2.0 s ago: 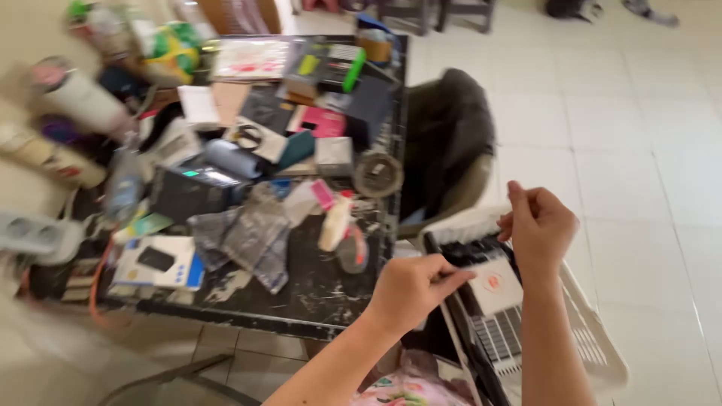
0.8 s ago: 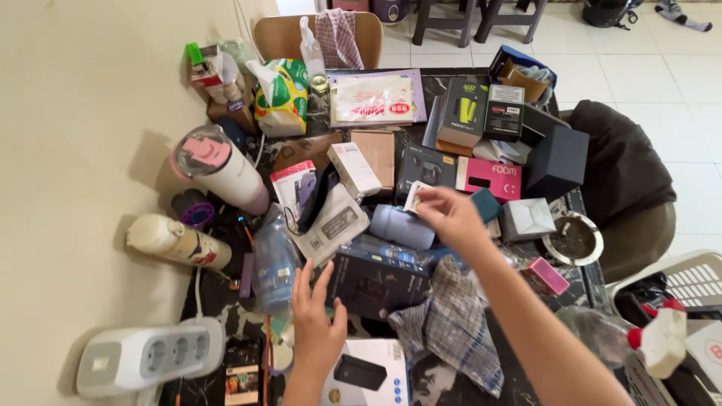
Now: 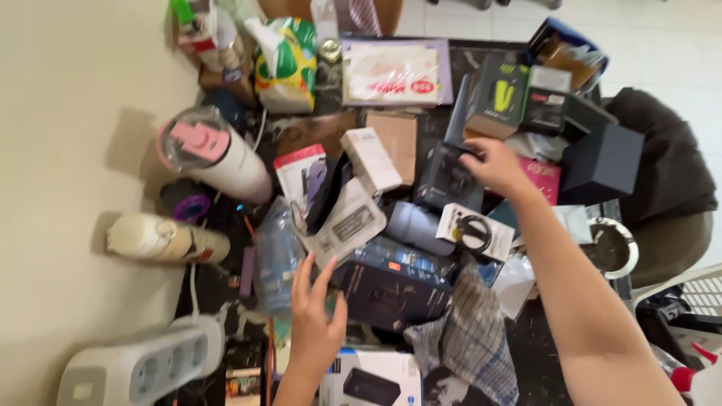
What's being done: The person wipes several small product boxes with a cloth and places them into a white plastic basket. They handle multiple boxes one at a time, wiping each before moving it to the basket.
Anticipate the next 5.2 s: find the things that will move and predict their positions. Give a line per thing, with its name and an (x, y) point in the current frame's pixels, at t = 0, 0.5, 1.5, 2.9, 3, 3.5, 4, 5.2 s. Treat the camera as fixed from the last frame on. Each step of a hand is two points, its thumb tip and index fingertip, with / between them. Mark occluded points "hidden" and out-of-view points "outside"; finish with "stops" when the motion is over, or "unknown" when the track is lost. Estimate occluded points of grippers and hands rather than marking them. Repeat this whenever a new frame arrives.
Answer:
large dark navy sport earbuds box: (395, 293) (379, 284) (276, 304) (402, 337) (401, 342) (387, 367) (397, 354) hidden
grey plaid cloth: (468, 344) (468, 344) (439, 320) (382, 395) (400, 387) (439, 364) outside (447, 316)
small dark grey earbuds box: (450, 178) (470, 194) stops
left hand: (339, 296)/(339, 260) (355, 304)/(335, 271) (204, 324)/(237, 282) (343, 304)/(418, 292) (359, 315)/(430, 286) (393, 306)/(404, 317) (378, 312)/(413, 279) (436, 352)/(425, 289)
right hand: (463, 158)/(463, 146) (410, 299)/(405, 256) (448, 315)/(453, 300) outside/(362, 405) outside/(378, 375) (420, 249)/(410, 234) (421, 313)/(396, 313) (457, 265)/(464, 238)

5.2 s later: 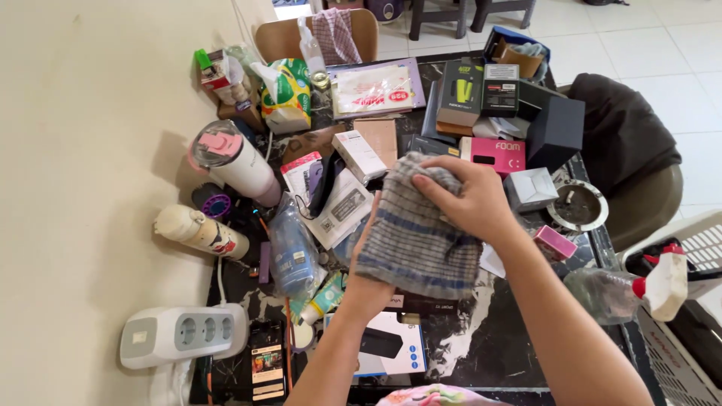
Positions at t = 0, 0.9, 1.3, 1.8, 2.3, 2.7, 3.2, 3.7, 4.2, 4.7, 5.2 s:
large dark navy sport earbuds box: hidden (365, 176) (367, 217) (318, 213) (382, 209) (540, 229) (707, 267) (693, 315) (685, 323) (686, 325) (691, 329)
grey plaid cloth: (420, 231) (429, 187) (398, 298) (406, 276) (554, 222) stops
slim dark grey box with hang tab: hidden hidden hidden hidden hidden (716, 279) (716, 279) (699, 267) (703, 290) (713, 293) outside
left hand: (415, 259)/(396, 210) (305, 198)/(355, 190) (344, 246)/(345, 236) (266, 219)/(261, 200) (330, 217)/(334, 206) (474, 233)/(450, 203) (684, 250)/(677, 254) (677, 296)/(677, 302) (663, 299)/(670, 304) (665, 302)/(668, 304) (672, 306)/(675, 308)
right hand: (413, 180)/(415, 160) (406, 228)/(427, 194) (362, 279)/(357, 254) (417, 276)/(415, 239) (472, 266)/(461, 283) (620, 289)/(613, 251) outside (690, 283)/(693, 253) (718, 323)/(718, 330) outside outside

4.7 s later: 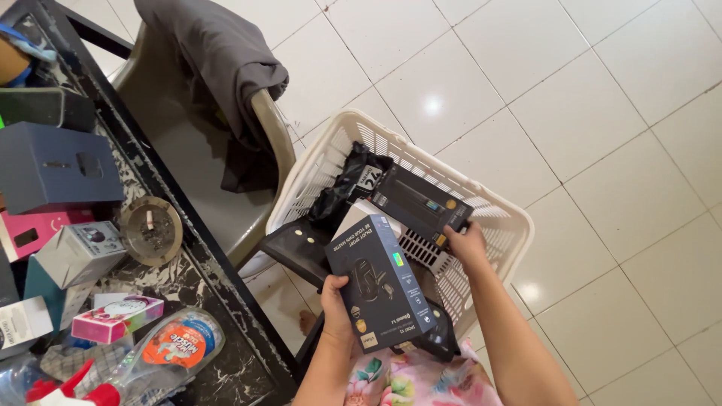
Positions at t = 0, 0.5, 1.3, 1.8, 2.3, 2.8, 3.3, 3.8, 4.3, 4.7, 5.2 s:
large dark navy sport earbuds box: (380, 282) (383, 286) (379, 281) (422, 257) (414, 213) (388, 209) (372, 197) (372, 197) (388, 201) stops
white box with orange B logo: (363, 214) (363, 214) (363, 214) (363, 214) (358, 232) (368, 234) stops
slim dark grey box with hang tab: (422, 204) (428, 206) (396, 171) (399, 184) stops
left hand: (345, 278)/(360, 268) (351, 280)/(366, 269) (345, 278)/(360, 273) (404, 259)/(395, 240) (399, 277)/(377, 222) (382, 269)/(379, 229) (381, 269)/(380, 230) (379, 267)/(379, 228) (380, 267)/(379, 229) (379, 266)/(379, 229) (379, 268)/(355, 221)
right hand: (446, 228)/(460, 225) (451, 227)/(469, 225) (400, 188)/(408, 154) (448, 261)/(463, 173) (440, 248)/(442, 212) (405, 234)/(401, 198) (385, 211)/(381, 181) (410, 205)/(417, 177) (416, 236)/(425, 218) (423, 207)/(432, 179) (426, 239)/(448, 213)

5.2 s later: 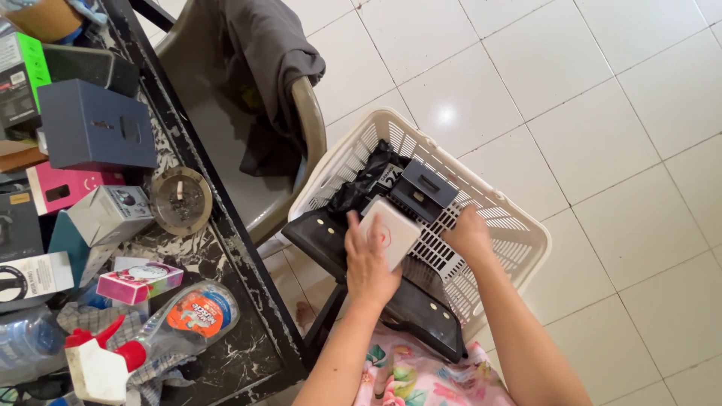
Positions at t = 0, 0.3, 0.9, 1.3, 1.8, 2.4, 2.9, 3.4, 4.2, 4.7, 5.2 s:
large dark navy sport earbuds box: (415, 201) (409, 198) (411, 196) (411, 196) (411, 196) (411, 196) (411, 196) (411, 196) (362, 227) (336, 359) (372, 328)
white box with orange B logo: (389, 232) (388, 234) (390, 222) (392, 227) (495, 241) (501, 250) (475, 251) (463, 234) (449, 258) stops
slim dark grey box with hang tab: (430, 183) (430, 183) (430, 183) (430, 183) (430, 183) (430, 183) (430, 183) (430, 183) (413, 184) (404, 216) (396, 216)
left hand: (396, 265)/(377, 216) (386, 273)/(364, 214) (384, 258)/(366, 197) (387, 260)/(364, 201) (488, 277)/(465, 215) (517, 298)/(498, 235) (493, 284)/(468, 226) (422, 236)/(376, 198) (389, 254)/(313, 207) (327, 384)/(300, 297) (381, 349)/(361, 281)
right hand: (442, 242)/(467, 218) (412, 219)/(435, 209) (467, 206)/(472, 181) (493, 207)/(485, 178) (546, 248)/(539, 227) (508, 253)/(526, 233) (460, 281)/(470, 221) (444, 264)/(458, 209) (414, 213)/(429, 185) (422, 194)/(437, 183) (389, 223)/(412, 197)

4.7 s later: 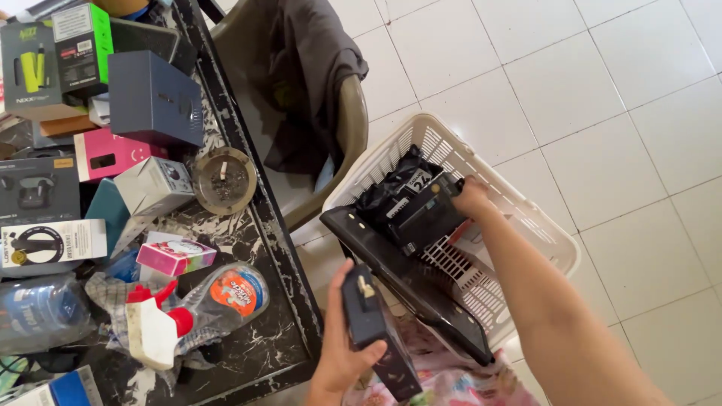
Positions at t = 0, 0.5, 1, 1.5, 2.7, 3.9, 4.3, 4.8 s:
large dark navy sport earbuds box: (378, 333) (403, 313) (403, 300) (406, 294) (457, 191) (424, 210) (424, 210) (429, 206)
white box with orange B logo: (474, 242) (474, 242) (474, 242) (474, 242) (474, 242) (474, 242) (482, 225) (495, 233)
left hand: (386, 344)/(352, 267) (419, 329)/(400, 265) (422, 307)/(402, 255) (421, 305)/(404, 250) (399, 245)/(387, 219) (411, 244)/(412, 234) (409, 244)/(411, 237) (404, 252)/(408, 230)
right hand: (449, 196)/(464, 188) (414, 222)/(438, 198) (400, 226)/(431, 179) (419, 213)/(458, 197) (465, 179)/(490, 161) (476, 311)/(460, 230) (470, 250)/(474, 205) (412, 246)/(412, 221)

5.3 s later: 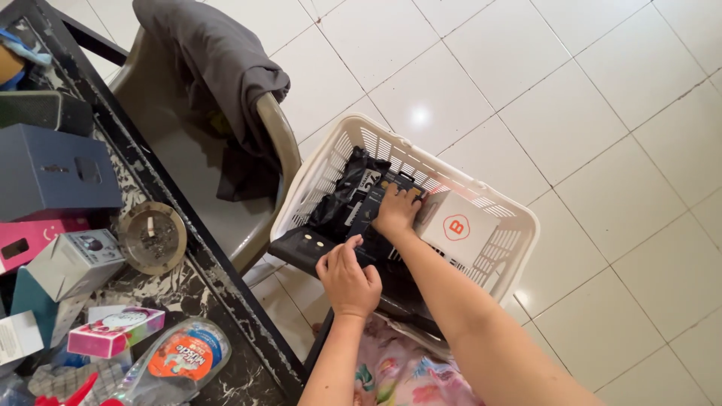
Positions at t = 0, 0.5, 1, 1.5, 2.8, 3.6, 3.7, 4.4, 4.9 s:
large dark navy sport earbuds box: (378, 209) (398, 201) (600, 274) (487, 232) (481, 248) (491, 275) (491, 275) hidden hidden
white box with orange B logo: (456, 228) (456, 228) (473, 227) (466, 219) (470, 225) (467, 245) (467, 245) (467, 245) hidden
left hand: (362, 272)/(358, 238) (365, 271)/(354, 240) (483, 267)/(471, 209) (472, 257)/(458, 204) (473, 264)/(463, 210) (465, 289)/(441, 236) (434, 287)/(421, 251) outside outside
right hand: (378, 221)/(392, 191) (360, 229)/(368, 207) (625, 278)/(659, 229) (483, 232)/(503, 216) (478, 236)/(499, 224) (514, 234)/(516, 195) (474, 233)/(475, 232) outside outside

